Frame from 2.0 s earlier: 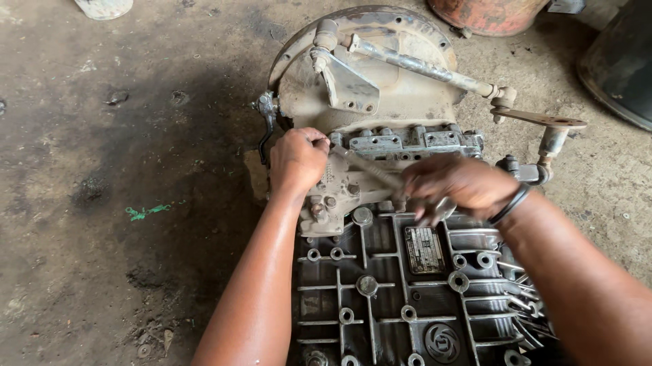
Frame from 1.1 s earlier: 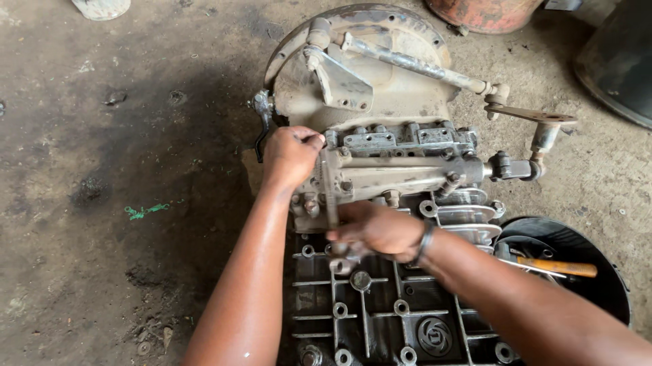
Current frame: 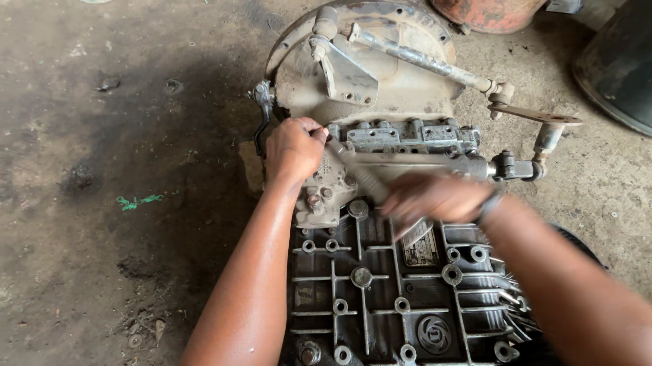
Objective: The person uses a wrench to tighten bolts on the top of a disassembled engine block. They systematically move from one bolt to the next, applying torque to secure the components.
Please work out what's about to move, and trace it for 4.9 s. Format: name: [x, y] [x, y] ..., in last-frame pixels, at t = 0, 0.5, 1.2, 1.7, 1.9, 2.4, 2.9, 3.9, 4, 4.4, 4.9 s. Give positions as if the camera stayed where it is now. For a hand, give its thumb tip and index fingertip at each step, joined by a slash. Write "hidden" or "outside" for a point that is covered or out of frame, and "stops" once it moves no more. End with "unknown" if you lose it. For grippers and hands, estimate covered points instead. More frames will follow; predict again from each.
metal ring wrench: [369, 183] [390, 164] [365, 187] [385, 163] [329, 194] [348, 193] [382, 172] [383, 170] [388, 160] [374, 178] [357, 189]
right hand: [400, 205]/[380, 195] [419, 175]/[403, 177] [383, 213]/[375, 186] [409, 175]/[399, 175] [322, 229]/[321, 227] [382, 223]/[358, 219] [407, 192]/[390, 177] [409, 188]/[389, 177] [415, 185]/[397, 176] [399, 199]/[377, 187] [385, 220]/[363, 212]

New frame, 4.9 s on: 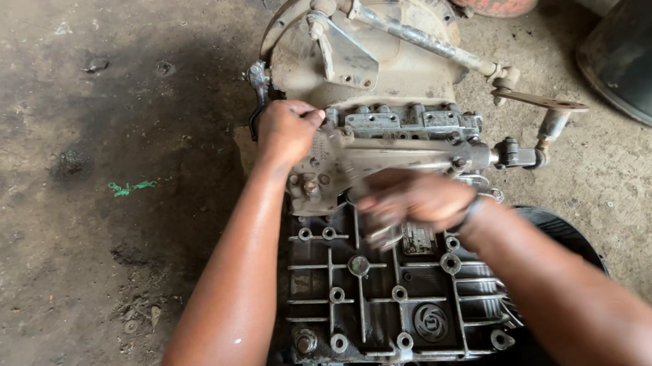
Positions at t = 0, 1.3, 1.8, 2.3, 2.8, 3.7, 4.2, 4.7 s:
metal ring wrench: [354, 180] [392, 145] [344, 182] [368, 170] [393, 143] [330, 181] [333, 184] [365, 176]
right hand: [382, 213]/[359, 204] [415, 156]/[399, 157] [353, 207]/[340, 200] [390, 196]/[372, 191] [419, 158]/[413, 165] [341, 217]/[320, 203] [348, 225]/[322, 206] [391, 206]/[370, 192]

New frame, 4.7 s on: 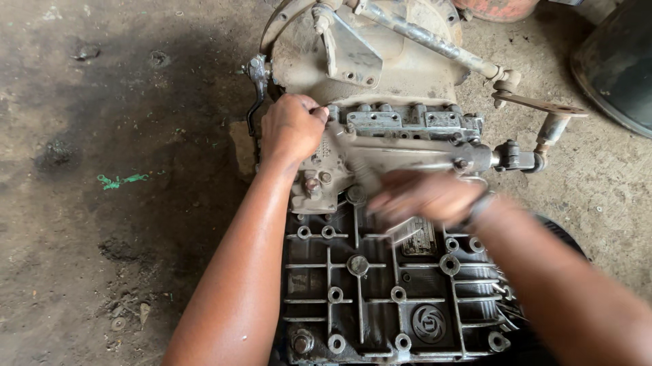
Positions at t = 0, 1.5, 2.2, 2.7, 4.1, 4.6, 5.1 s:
metal ring wrench: [365, 175] [359, 176] [392, 151] [372, 169] [374, 171] [393, 146] [395, 145]
right hand: [392, 206]/[370, 191] [377, 200]/[359, 194] [422, 171]/[407, 171] [401, 195]/[379, 182] [401, 191]/[377, 174] [421, 168]/[397, 169] [421, 165]/[408, 172]

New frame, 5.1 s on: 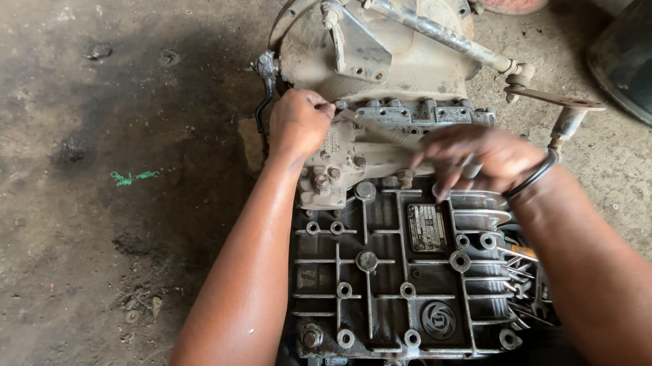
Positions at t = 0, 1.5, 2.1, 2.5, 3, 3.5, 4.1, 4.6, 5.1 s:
metal ring wrench: [399, 140] [346, 174] [401, 141] [383, 157] [376, 162] [406, 128] [344, 174] [412, 125] [405, 132]
right hand: [426, 160]/[413, 168] [358, 206]/[343, 205] [426, 153]/[409, 164] [390, 177]/[383, 190] [388, 170]/[376, 185] [445, 122]/[429, 119] [328, 201]/[326, 200] [450, 133]/[431, 130] [432, 141]/[409, 146]

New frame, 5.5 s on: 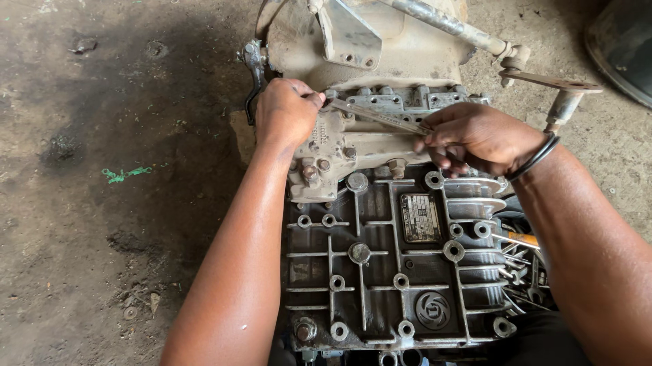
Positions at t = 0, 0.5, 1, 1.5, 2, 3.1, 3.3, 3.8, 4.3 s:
metal ring wrench: [393, 122] [336, 171] [399, 116] [368, 157] [367, 160] [389, 131] [384, 143] [362, 156] [363, 161]
right hand: [427, 139]/[413, 146] [323, 197]/[326, 206] [441, 110]/[424, 113] [378, 180]/[382, 197] [381, 189]/[367, 198] [419, 150]/[403, 153] [406, 165]/[401, 173] [368, 191]/[362, 194] [345, 201]/[343, 221]

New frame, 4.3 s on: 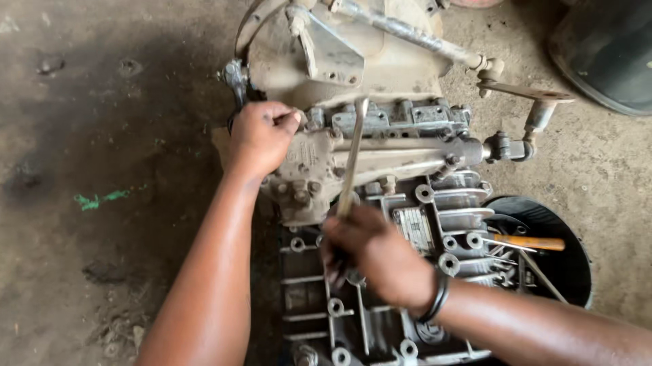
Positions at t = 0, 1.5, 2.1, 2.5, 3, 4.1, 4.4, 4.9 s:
metal ring wrench: [349, 181] [400, 127] [393, 144] [395, 128] [335, 204] [404, 157] [323, 207] [344, 204]
left hand: [301, 112]/[296, 111] [328, 138]/[321, 132] [316, 138]/[325, 121] [324, 127]/[321, 119] [319, 123]/[324, 124] [328, 120]/[321, 118] [326, 121]/[321, 121] [326, 123]/[325, 118]
right hand: [333, 224]/[332, 244] [417, 150]/[419, 144] [418, 154]/[414, 143] [429, 133]/[433, 124] [336, 242]/[331, 236] [426, 180]/[398, 161] [335, 244]/[324, 238] [374, 227]/[342, 203]

